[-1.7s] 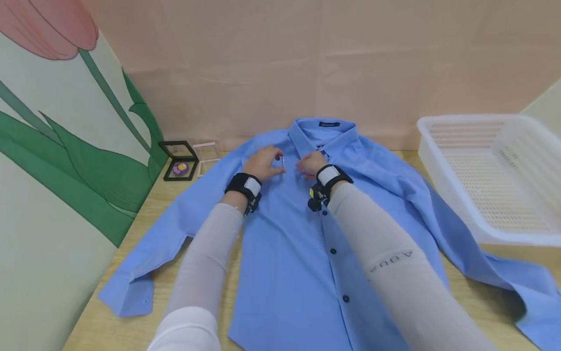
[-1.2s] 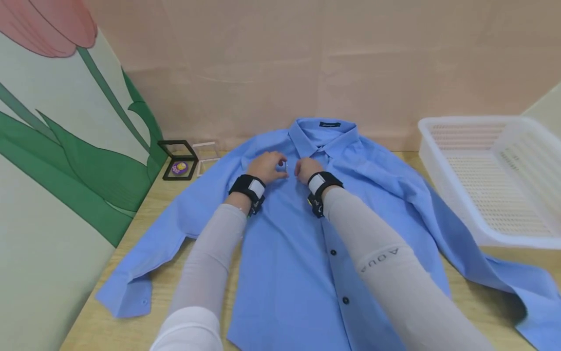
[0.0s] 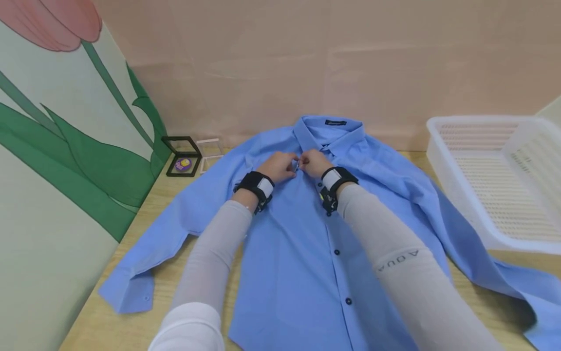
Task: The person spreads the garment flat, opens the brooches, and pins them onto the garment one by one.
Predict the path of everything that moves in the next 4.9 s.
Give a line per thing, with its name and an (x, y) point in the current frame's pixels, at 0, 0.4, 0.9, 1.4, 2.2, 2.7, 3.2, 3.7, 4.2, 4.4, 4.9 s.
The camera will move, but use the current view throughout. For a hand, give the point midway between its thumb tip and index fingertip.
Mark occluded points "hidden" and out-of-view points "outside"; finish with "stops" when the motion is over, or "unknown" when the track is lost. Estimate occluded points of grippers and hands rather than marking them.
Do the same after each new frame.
right hand: (315, 167) (316, 167) (315, 169) (314, 171) (313, 171) (313, 170) (312, 170) (315, 170) (340, 165) (343, 172) (348, 174)

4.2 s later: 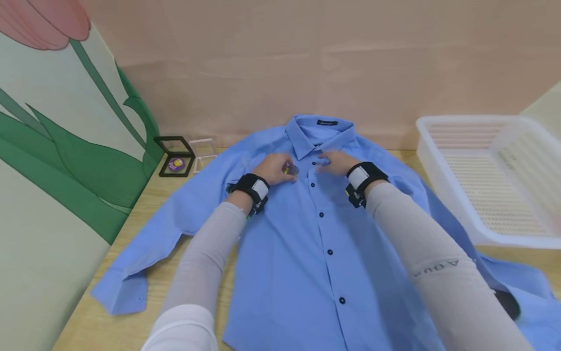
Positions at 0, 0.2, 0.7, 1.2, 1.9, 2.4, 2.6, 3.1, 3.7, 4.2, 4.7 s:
left hand: (309, 173) (307, 175) (302, 177) (298, 178) (296, 176) (279, 190) (266, 193) (232, 181) (211, 166) (195, 161) (194, 163)
right hand: (332, 163) (335, 171) (340, 172) (351, 179) (355, 175) (349, 198) (349, 200) stops

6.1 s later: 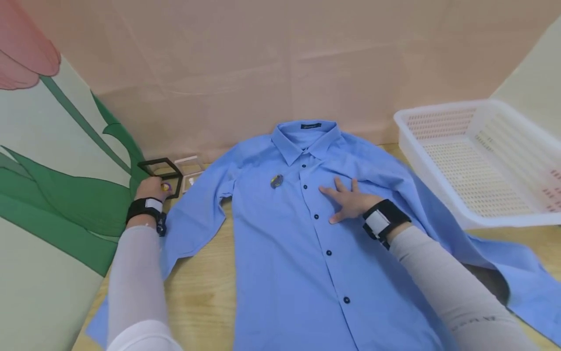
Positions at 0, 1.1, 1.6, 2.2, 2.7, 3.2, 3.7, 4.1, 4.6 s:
round purple and yellow badge: (167, 187) (178, 179) (199, 176) (239, 185) (268, 201) (291, 212) (303, 214) (313, 217) (319, 212)
left hand: (180, 190) (194, 177) (218, 174) (258, 185) (287, 198) (308, 209) (323, 208) (333, 210) (339, 208)

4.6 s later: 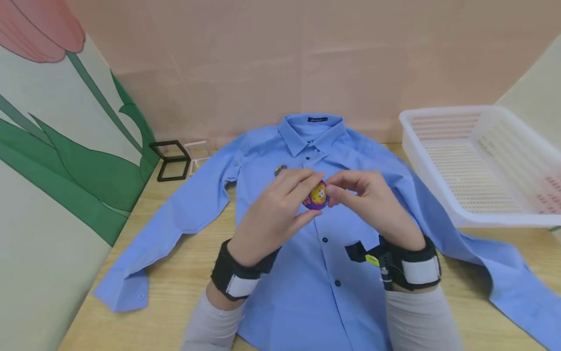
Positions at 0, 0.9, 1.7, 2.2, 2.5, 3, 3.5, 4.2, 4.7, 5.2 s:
round purple and yellow badge: (316, 194) (323, 175) (317, 166) (311, 169) (306, 168) (304, 168) (302, 169) (320, 187) stops
left hand: (336, 196) (328, 184) (325, 178) (321, 174) (317, 173) (314, 174) (310, 176) (325, 191) stops
right hand: (338, 190) (346, 174) (336, 174) (328, 176) (323, 177) (324, 174) (321, 177) (330, 184) stops

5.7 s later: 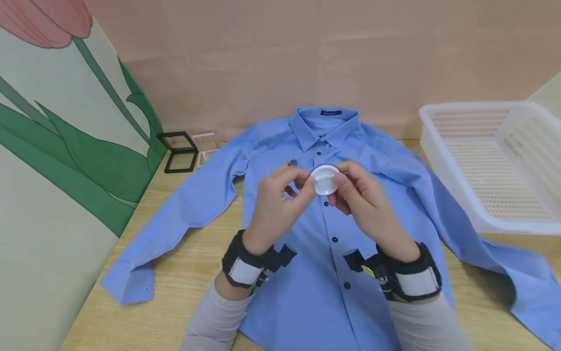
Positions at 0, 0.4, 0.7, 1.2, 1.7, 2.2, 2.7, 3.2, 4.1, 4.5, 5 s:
round purple and yellow badge: (325, 179) (324, 177) (324, 176) (318, 178) (315, 176) (290, 156) (284, 158) (285, 169) (284, 175) stops
left hand: (329, 183) (326, 174) (332, 174) (334, 181) (332, 177) (304, 152) (300, 159) (301, 170) (303, 178) stops
right hand: (346, 177) (348, 175) (348, 175) (341, 178) (333, 177) (320, 162) (308, 168) (310, 178) (313, 180) (314, 179) (309, 175)

